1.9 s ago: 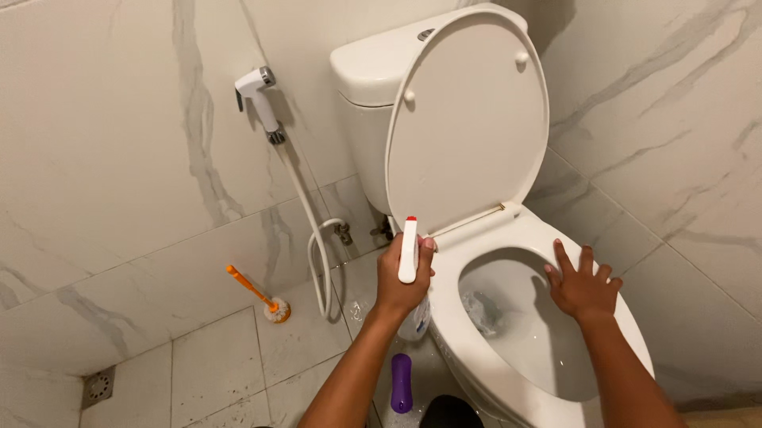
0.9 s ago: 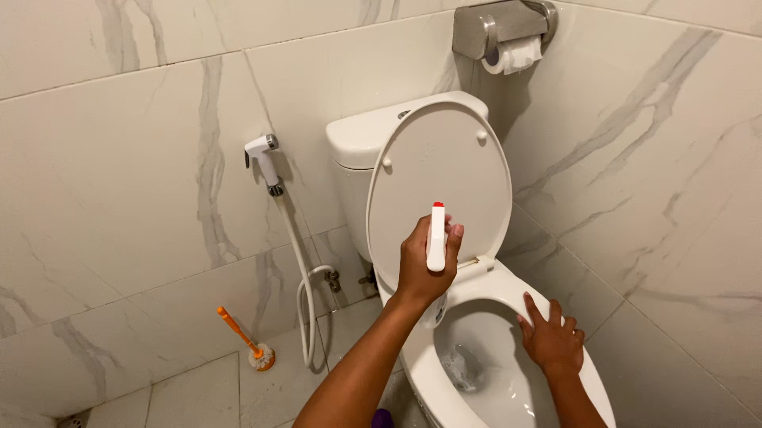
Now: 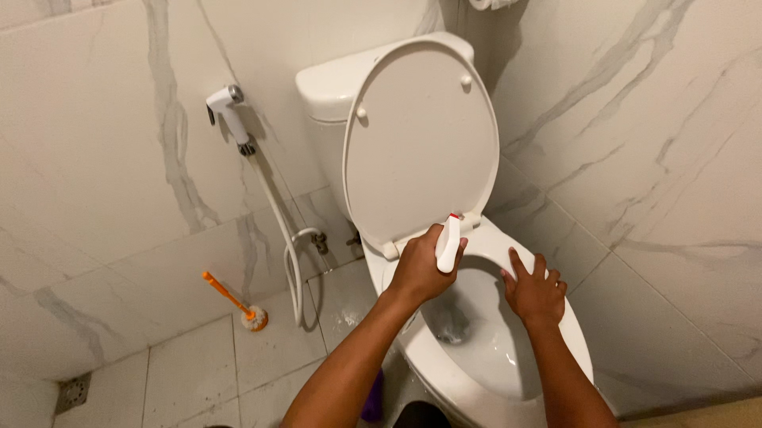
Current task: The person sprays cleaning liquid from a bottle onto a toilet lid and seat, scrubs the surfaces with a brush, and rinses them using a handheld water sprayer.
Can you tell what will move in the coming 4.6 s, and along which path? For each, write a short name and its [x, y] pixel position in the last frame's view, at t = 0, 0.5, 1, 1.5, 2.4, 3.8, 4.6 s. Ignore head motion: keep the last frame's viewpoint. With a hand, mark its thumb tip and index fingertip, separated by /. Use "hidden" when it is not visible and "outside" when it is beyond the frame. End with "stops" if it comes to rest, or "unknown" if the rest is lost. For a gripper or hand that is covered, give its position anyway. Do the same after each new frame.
white spray bottle with red nozzle: [446, 247] [421, 268] [386, 288] [339, 325] [341, 344] [338, 335] [338, 335]
purple scrub brush: [374, 398] [374, 398] [374, 398] [374, 398] [374, 398] [362, 370] [385, 197]
left hand: [465, 243]/[453, 244] [438, 262]/[425, 261] [412, 278]/[403, 269] [362, 323]/[346, 305] [352, 351]/[335, 322] outside [403, 277]/[369, 246]
right hand: [504, 272]/[514, 254] [503, 272]/[513, 253] [502, 274]/[514, 256] [505, 274]/[520, 258] [458, 369]/[455, 362] [350, 386]/[378, 367] [378, 220]/[408, 184]

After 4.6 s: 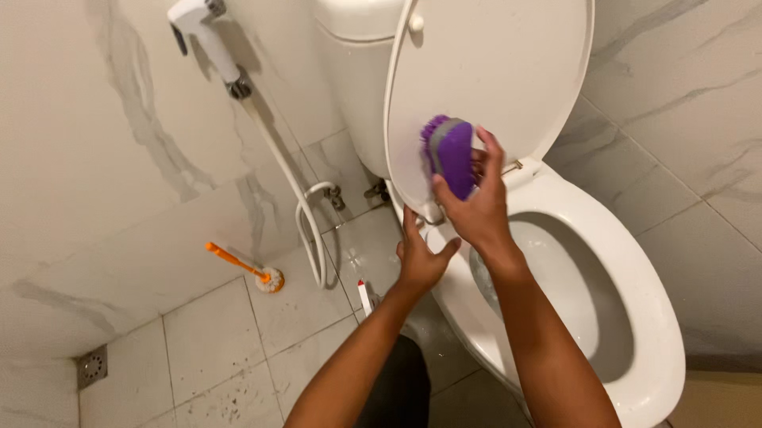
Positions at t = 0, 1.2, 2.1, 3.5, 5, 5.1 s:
purple scrub brush: [450, 155] [435, 182] [448, 185] [479, 152] [577, 91] [563, 81]
left hand: [455, 245]/[407, 207] [386, 155]/[385, 146] [392, 157]/[390, 150] [393, 166]/[393, 160] [394, 168]/[386, 139] [397, 167]/[388, 138]
right hand: [437, 184]/[481, 133] [436, 200]/[422, 178] [449, 204]/[435, 184] [481, 172]/[480, 138] [549, 105]/[601, 70] [539, 102]/[589, 62]

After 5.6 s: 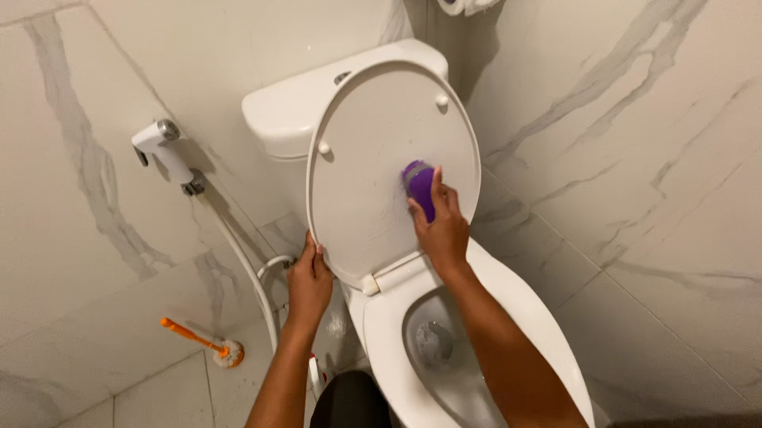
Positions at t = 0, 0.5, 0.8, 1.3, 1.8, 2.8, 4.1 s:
purple scrub brush: [419, 189] [389, 216] [383, 203] [334, 218] [324, 234] [349, 212] [415, 178]
left hand: [321, 253]/[317, 229] [309, 242]/[311, 225] [310, 243]/[311, 226] [308, 246]/[315, 234] [300, 242]/[315, 232] [304, 227]/[309, 215] [310, 227]/[308, 207]
right hand: [414, 203]/[442, 169] [382, 229]/[411, 194] [373, 221]/[403, 184] [326, 238]/[349, 197] [321, 250]/[336, 210] [346, 230]/[357, 189] [402, 194]/[428, 157]

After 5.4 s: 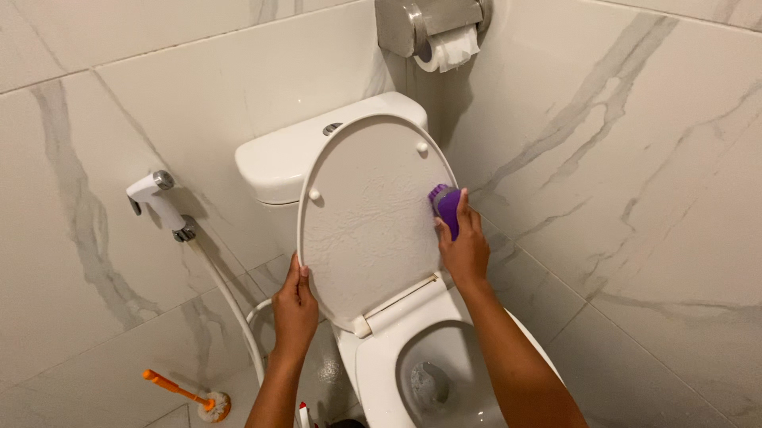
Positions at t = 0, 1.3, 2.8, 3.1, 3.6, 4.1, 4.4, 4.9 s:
purple scrub brush: [446, 208] [382, 210] [339, 210] [338, 207] [346, 181] [344, 174] [367, 190] [381, 145]
left hand: [303, 273]/[299, 251] [299, 269]/[297, 244] [289, 240]/[293, 223] [288, 236]/[294, 220] [291, 241]/[297, 224] stops
right hand: [437, 221]/[465, 188] [377, 225]/[399, 187] [326, 224]/[357, 183] [327, 225]/[352, 180] [336, 202]/[360, 158] [338, 195]/[361, 149] [359, 209]/[378, 165] [374, 167]/[395, 122]

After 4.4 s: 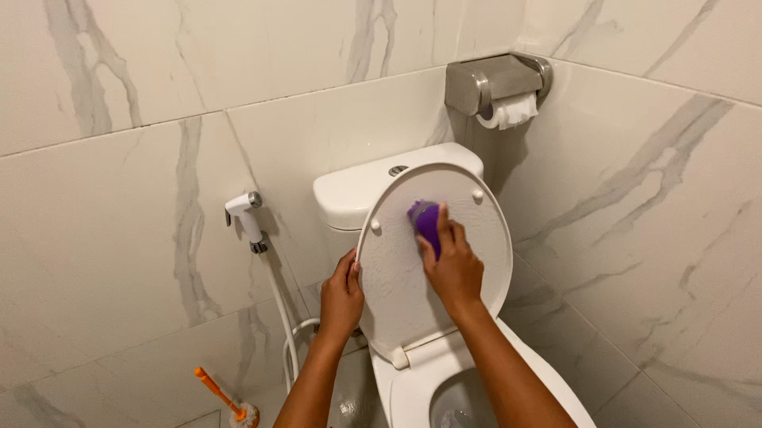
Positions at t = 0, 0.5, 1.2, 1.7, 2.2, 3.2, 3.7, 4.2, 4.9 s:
purple scrub brush: [426, 226] [444, 188] [472, 214] [482, 212] [470, 203] [455, 201] [422, 212] [390, 240] [373, 279]
left hand: [355, 266]/[359, 250] [355, 266]/[358, 249] [356, 264]/[358, 247] [357, 266]/[359, 247] [357, 267]/[360, 250] [354, 270]/[358, 251] [352, 279]/[354, 254] [354, 291]/[354, 274] [355, 308]/[358, 293]
right hand: [417, 242]/[439, 205] [435, 207]/[458, 170] [468, 230]/[495, 196] [473, 225]/[504, 195] [456, 212]/[490, 181] [437, 213]/[473, 181] [408, 225]/[442, 192] [376, 253]/[410, 221] [369, 298]/[382, 262]

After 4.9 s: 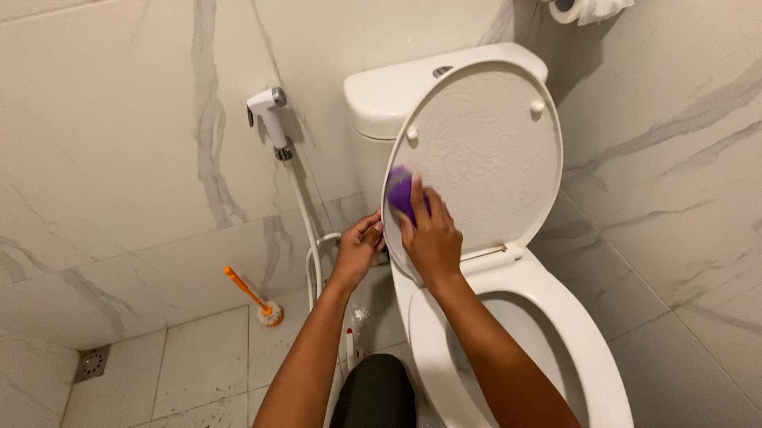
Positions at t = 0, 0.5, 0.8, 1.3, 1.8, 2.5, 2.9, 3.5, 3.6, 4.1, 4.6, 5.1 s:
purple scrub brush: [405, 194] [405, 230] [426, 214] [427, 235] [428, 241] [465, 227] [465, 233] [528, 192] [504, 191] [506, 195] [511, 176] [513, 160]
left hand: [381, 223]/[386, 209] [366, 234]/[383, 229] [368, 241]/[383, 239] [389, 218]/[390, 208] [385, 221]/[387, 214] [385, 226]/[386, 222] [383, 228]/[384, 222] [384, 229]/[385, 223] [384, 229]/[385, 224] [391, 191]/[386, 176] [390, 195]/[391, 185] [390, 198]/[389, 181]
right hand: [398, 213]/[416, 176] [406, 248]/[409, 218] [424, 235]/[431, 203] [431, 254]/[424, 227] [431, 254]/[419, 233] [466, 245]/[471, 217] [462, 250]/[468, 222] [513, 208]/[545, 183] [499, 210]/[526, 180] [496, 206]/[530, 177] [504, 193]/[538, 161] [509, 176]/[543, 139]

